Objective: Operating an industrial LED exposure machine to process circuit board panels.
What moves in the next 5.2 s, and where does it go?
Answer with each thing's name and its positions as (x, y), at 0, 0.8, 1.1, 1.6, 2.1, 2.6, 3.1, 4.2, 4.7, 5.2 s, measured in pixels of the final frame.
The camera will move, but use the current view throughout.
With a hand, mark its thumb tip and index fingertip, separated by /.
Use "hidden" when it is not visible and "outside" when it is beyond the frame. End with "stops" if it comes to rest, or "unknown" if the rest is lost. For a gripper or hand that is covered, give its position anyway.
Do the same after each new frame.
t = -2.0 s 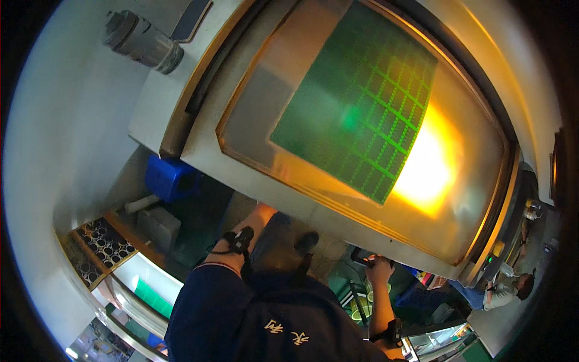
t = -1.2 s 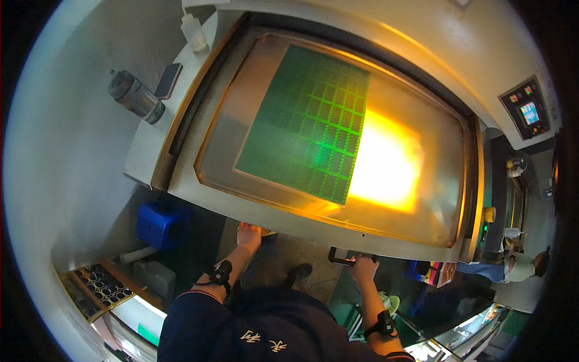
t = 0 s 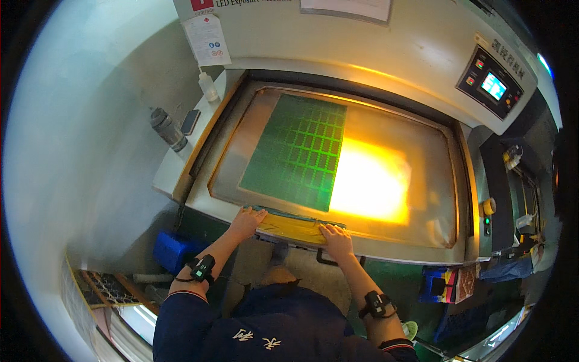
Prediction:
yellow squeegee with blue edge: (295, 227) (288, 76) (291, 72) (269, 175) (286, 191) (327, 88) (335, 83) (366, 216) (319, 195) (304, 87)
left hand: (256, 223)/(268, 211) (273, 110)/(283, 103) (277, 102)/(284, 95) (239, 210)/(255, 200) (240, 222)/(258, 207) (293, 124)/(304, 114) (303, 118)/(313, 109) (301, 236)/(306, 219) (273, 230)/(284, 216) (275, 125)/(286, 116)
right hand: (328, 240)/(324, 226) (329, 123)/(322, 110) (330, 113)/(322, 101) (311, 236)/(304, 219) (317, 238)/(310, 221) (354, 136)/(344, 123) (358, 131)/(350, 120) (475, 228)/(489, 233) (340, 249)/(336, 229) (331, 135)/(324, 121)

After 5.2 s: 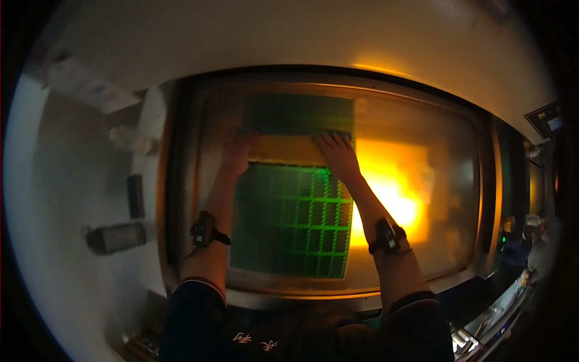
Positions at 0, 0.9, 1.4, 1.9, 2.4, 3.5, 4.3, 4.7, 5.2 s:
yellow squeegee with blue edge: (286, 148) (315, 254) (329, 255) (319, 256) (298, 289) stops
hinged exposure frame lid with black handle: hidden hidden (338, 112) (338, 112) (351, 216) (350, 352) (295, 273) stops
small green circuit board panel: hidden hidden hidden (287, 347) (287, 347) (287, 347) (221, 313) (237, 303) (252, 303)
left hand: (245, 154)/(257, 135) (270, 261)/(283, 241) (288, 264)/(304, 247) (298, 266)/(303, 249) (332, 290)/(340, 298) outside (268, 293)/(253, 267) (260, 302)/(252, 277) (264, 299)/(258, 276)
right hand: (333, 158)/(320, 138) (357, 261)/(344, 249) (399, 299)/(396, 293) (380, 354)/(374, 355) (396, 346)/(391, 347) (388, 312)/(388, 314) (296, 253)/(307, 263) (295, 262)/(308, 266) (312, 250)/(319, 254)

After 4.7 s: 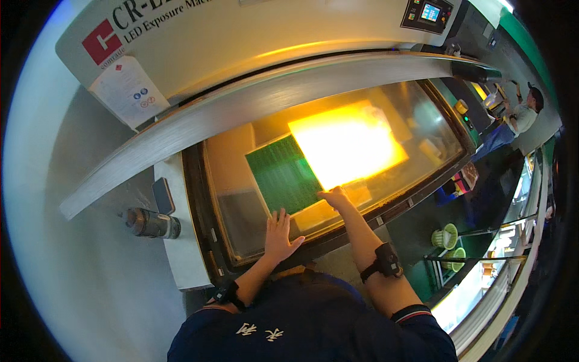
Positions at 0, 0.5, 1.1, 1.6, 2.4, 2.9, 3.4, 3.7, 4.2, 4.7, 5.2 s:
small green circuit board panel: (285, 176) (296, 177) (300, 185) (443, 335) outside stops
left hand: (303, 237)/(288, 215) (306, 231)/(293, 209) (299, 230)/(285, 209) (293, 219)/(291, 211) (328, 290)/(325, 292) (269, 232)/(267, 233) (264, 238)/(266, 241) (265, 237)/(267, 240) (275, 230)/(278, 232) (289, 224)/(290, 227) (281, 215)/(284, 217)
right hand: (316, 195)/(329, 201) (325, 182)/(332, 189) (310, 193)/(318, 204) (404, 334)/(390, 338) (332, 361)/(330, 358) (364, 307)/(357, 307) (340, 264)/(339, 265) (354, 285)/(354, 286) (343, 312)/(341, 309) (349, 312)/(346, 310) (347, 315)/(345, 313)

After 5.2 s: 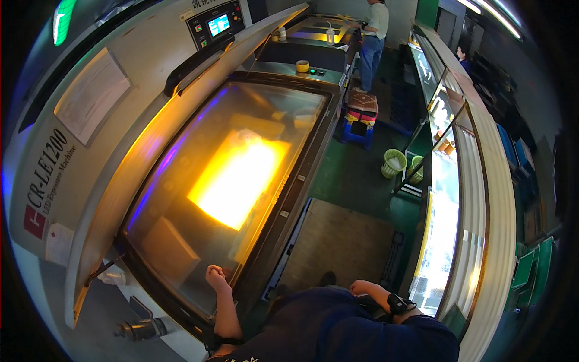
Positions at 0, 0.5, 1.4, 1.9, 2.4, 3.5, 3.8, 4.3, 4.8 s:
hinged exposure frame lid with black handle: (145, 145) (145, 145) (145, 145) (145, 145) (145, 145) (145, 145) (145, 145) (145, 145) (186, 131)
left hand: (217, 270)/(219, 271) (293, 284)/(294, 287) (323, 285)/(323, 286) (299, 266)/(303, 266) (253, 214)/(256, 213) (312, 278)/(313, 275) (284, 271)/(286, 270) (193, 78)/(193, 78) (221, 106)/(207, 105)
right hand: (354, 295)/(352, 296) (349, 297)/(347, 296) (371, 288)/(368, 288) (366, 273)/(364, 274) (358, 228)/(358, 228) (334, 170)/(336, 172) (346, 177)/(347, 179) (365, 192)/(365, 194) (384, 185)/(385, 187)

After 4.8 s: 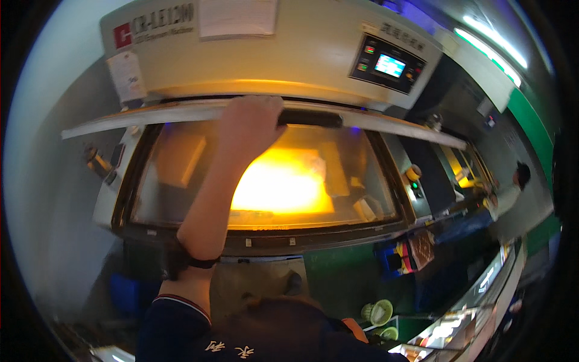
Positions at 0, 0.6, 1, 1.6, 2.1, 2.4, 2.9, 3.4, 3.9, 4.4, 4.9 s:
hinged exposure frame lid with black handle: (267, 110) (266, 162) (277, 171) (285, 150) (136, 216) (136, 216) (136, 216) (136, 216) (136, 216) (136, 216) (170, 110)
large green circuit board panel: hidden hidden hidden hidden hidden hidden hidden outside (183, 197) (213, 158) (220, 164)
left hand: (285, 125)/(273, 112) (273, 206)/(274, 194) (265, 241)/(264, 234) (269, 200)/(275, 184) (254, 242)/(256, 238) (250, 341)/(254, 338) outside outside (167, 260)/(167, 255) (186, 196)/(179, 182) (196, 208)/(193, 192)
right hand: (342, 320)/(340, 322) (358, 268)/(359, 271) (359, 265)/(360, 268) (356, 262)/(358, 265) (320, 242)/(330, 243) (253, 281)/(265, 277) outside (200, 304)/(198, 299) (254, 214)/(253, 216) (324, 131)/(346, 111) (319, 159)/(328, 150)

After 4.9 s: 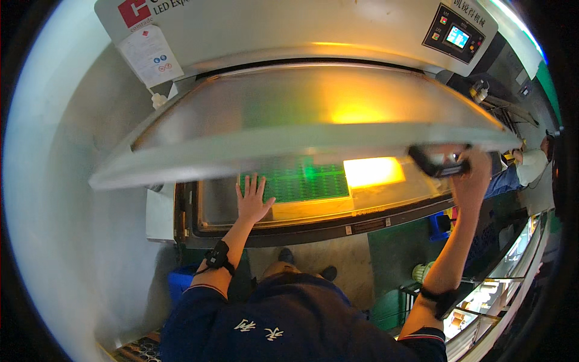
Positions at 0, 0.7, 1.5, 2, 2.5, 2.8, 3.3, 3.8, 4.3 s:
yellow squeegee with blue edge: (312, 209) (312, 209) (336, 212) (318, 214) (399, 269) (449, 266) (334, 220) (279, 121) (261, 80)
hinged exposure frame lid with black handle: (317, 113) (327, 147) stops
left hand: (273, 199)/(265, 181) (305, 181)/(296, 169) (291, 187)/(278, 169) (289, 184)/(275, 167) (308, 182)/(291, 166) (301, 177)/(284, 162) (290, 243)/(292, 218) (243, 137)/(254, 124) (236, 96)/(242, 84)
right hand: (452, 161)/(464, 155) (367, 250)/(374, 245) (341, 215)/(342, 207) (330, 215)/(331, 207) (401, 299)/(400, 296) (432, 296)/(436, 291) (370, 221)/(356, 209) (321, 130)/(306, 118) (300, 87)/(286, 78)

